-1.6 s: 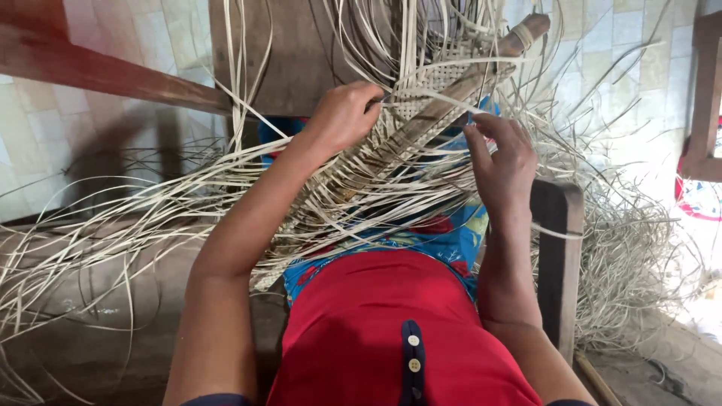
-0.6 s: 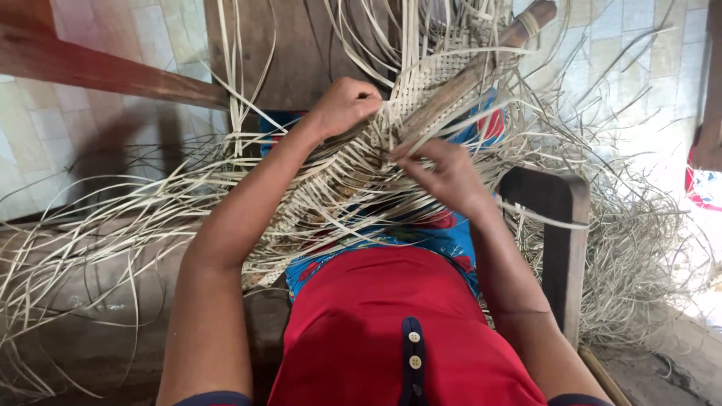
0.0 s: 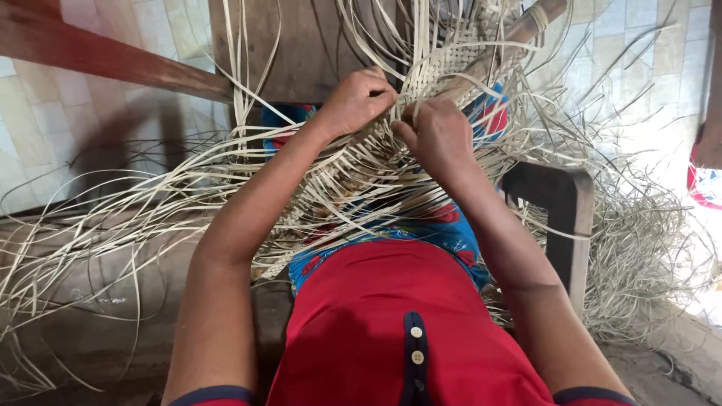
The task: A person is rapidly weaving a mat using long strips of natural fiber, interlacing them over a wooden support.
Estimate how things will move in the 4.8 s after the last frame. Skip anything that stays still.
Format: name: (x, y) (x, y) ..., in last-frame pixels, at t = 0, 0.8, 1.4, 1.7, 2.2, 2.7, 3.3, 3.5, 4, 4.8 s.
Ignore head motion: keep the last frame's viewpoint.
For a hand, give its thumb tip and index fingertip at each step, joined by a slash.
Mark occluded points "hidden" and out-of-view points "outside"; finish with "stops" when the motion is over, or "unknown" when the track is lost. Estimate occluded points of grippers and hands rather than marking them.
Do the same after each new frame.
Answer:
woven fiber mat tied to a wooden stick: (386, 126) (393, 128) (392, 126) (392, 129) (394, 128) (395, 128) (394, 129) (394, 129) (394, 131) (402, 127)
left hand: (397, 95)/(388, 110) (395, 99)/(393, 109) (397, 92)/(383, 109) (406, 91)/(394, 109) (405, 89)/(389, 107) (405, 98)/(402, 85) (410, 90)/(403, 98) (406, 97)/(403, 97) (408, 98)/(402, 99) (411, 99)/(410, 92)
right hand: (394, 122)/(407, 129) (406, 78)/(407, 92) (423, 65)/(428, 89) (424, 110)/(423, 120) (419, 90)/(423, 111) (441, 39)/(444, 39) (415, 113)/(418, 113) (467, 94)/(473, 90) (643, 84)/(640, 99) (417, 97)/(413, 87)

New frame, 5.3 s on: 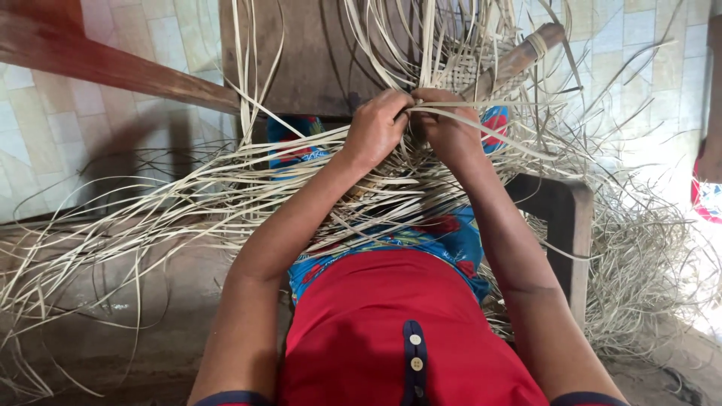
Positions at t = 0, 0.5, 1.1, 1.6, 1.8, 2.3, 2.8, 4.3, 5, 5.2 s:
woven fiber mat tied to a wooden stick: (406, 140) (407, 139) (407, 130) (418, 109) (417, 121) (405, 139) (398, 140) stops
left hand: (411, 112)/(418, 103) (408, 106)/(410, 101) (414, 102)/(415, 96) (398, 103)/(399, 93) (388, 120)/(370, 73) (84, 222)/(80, 231) (362, 133)/(368, 120) (403, 109)/(404, 111) (402, 113)/(405, 113) (405, 105)/(409, 102)
right hand: (415, 111)/(408, 96) (415, 102)/(407, 93) (409, 113)/(414, 109) (358, 151)/(354, 148) (319, 210)/(300, 198) (430, 113)/(427, 118) (421, 114)/(418, 116) (400, 138)/(407, 133) (438, 58)/(438, 69) (424, 80)/(425, 95)

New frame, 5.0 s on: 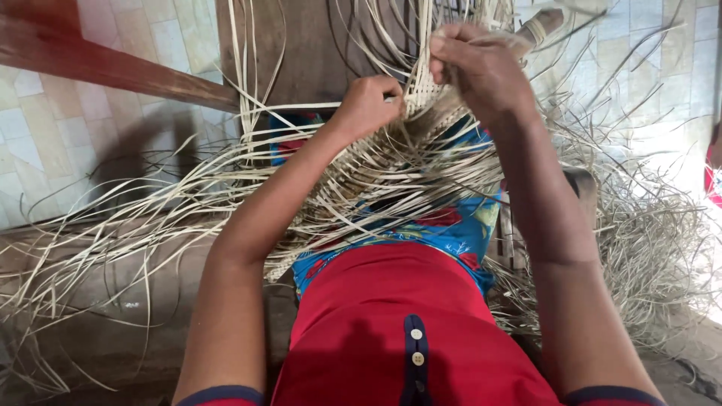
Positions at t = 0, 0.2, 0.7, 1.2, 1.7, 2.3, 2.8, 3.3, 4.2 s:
left hand: (400, 107)/(402, 107) (403, 99)/(406, 95) (411, 100)/(408, 109) (412, 96)/(398, 115) (409, 101)/(412, 94) (419, 103)/(406, 117) (413, 108)/(409, 105) (413, 102)/(400, 113) (420, 97)/(407, 110)
right hand: (431, 47)/(430, 59) (419, 72)/(421, 87) (416, 116)/(422, 118) (432, 75)/(426, 86) (422, 79)/(448, 105) (407, 109)/(422, 98) (552, 57)/(569, 101) (636, 187)/(617, 198) (398, 147)/(388, 136)

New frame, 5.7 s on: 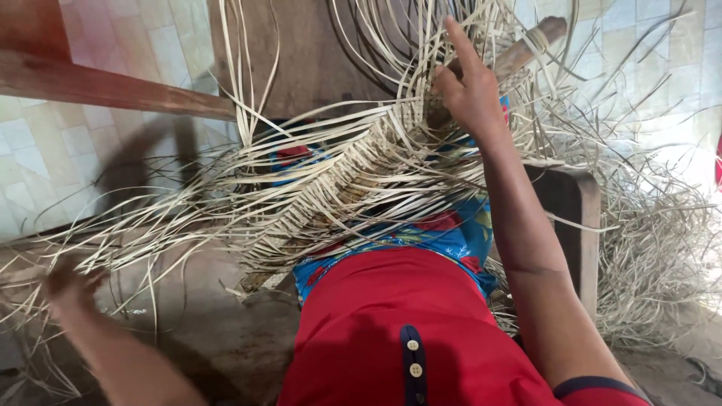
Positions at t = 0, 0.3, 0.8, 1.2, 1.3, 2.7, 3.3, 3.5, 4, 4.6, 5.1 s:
woven fiber mat tied to a wooden stick: (397, 129) (395, 128) (402, 124) (394, 125) (394, 126) (404, 131) (407, 132) (408, 133) (409, 130) (413, 134) (416, 134)
left hand: (101, 265)/(80, 265) (310, 140)/(323, 137) (396, 97)/(390, 106) (392, 92)/(392, 109) (398, 96)/(399, 108) (409, 98)/(404, 113) (413, 101)/(410, 107) (420, 105)/(412, 107) (420, 94)/(424, 95) (419, 112)/(424, 103) (428, 114)/(427, 102)
right hand: (440, 69)/(452, 17) (443, 75)/(433, 47) (407, 81)/(411, 92) (411, 111)/(414, 123) (397, 142)/(400, 141) (434, 113)/(435, 127) (433, 79)/(435, 95) (442, 48)/(435, 59) (434, 84)/(440, 91) (522, 68)/(540, 65) (440, 115)/(442, 114)

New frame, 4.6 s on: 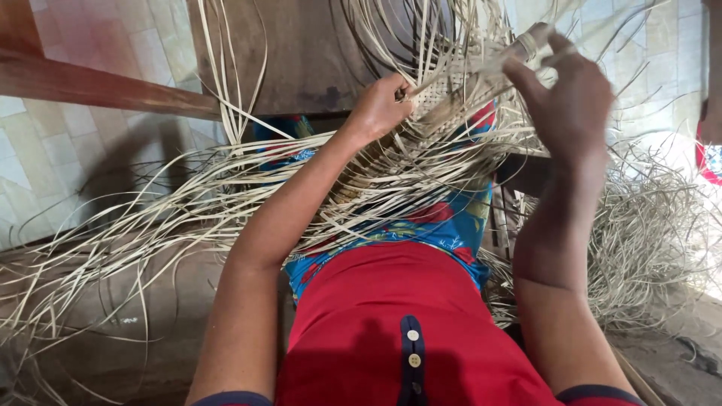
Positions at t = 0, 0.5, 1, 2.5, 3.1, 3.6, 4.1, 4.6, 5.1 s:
left hand: (407, 109)/(411, 100) (415, 111)/(414, 98) (414, 101)/(408, 104) (397, 103)/(389, 95) (396, 101)/(385, 107) (399, 99)/(393, 113) (412, 105)/(411, 112) (416, 112)/(402, 119) (421, 106)/(416, 117)
right hand: (505, 61)/(522, 57) (427, 111)/(429, 110) (418, 113)/(422, 120) (423, 105)/(418, 109) (429, 81)/(419, 90) (410, 167)/(417, 170) (425, 124)/(431, 124) (453, 65)/(459, 69) (433, 124)/(435, 130)

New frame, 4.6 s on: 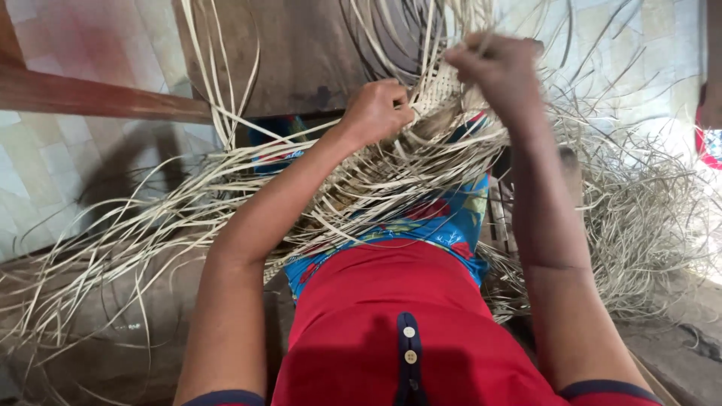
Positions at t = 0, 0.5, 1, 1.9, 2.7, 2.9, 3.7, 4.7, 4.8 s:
woven fiber mat tied to a wooden stick: (404, 133) (407, 131) (407, 130) (409, 131) (418, 134) (408, 115) (372, 106) stops
left hand: (409, 109)/(396, 116) (414, 103)/(409, 113) (415, 104)/(403, 116) (417, 106)/(416, 108) (416, 116)/(419, 123) (402, 101)/(402, 107) (370, 74)/(377, 81) (376, 61)/(368, 91) (376, 59)/(358, 90)
right hand: (443, 60)/(450, 64) (425, 121)/(427, 127) (431, 85)/(427, 105) (429, 80)/(434, 97) (445, 131)/(452, 134) (443, 114)/(452, 113) (474, 138)/(460, 155) (589, 99)/(590, 83) (469, 93)/(476, 89)

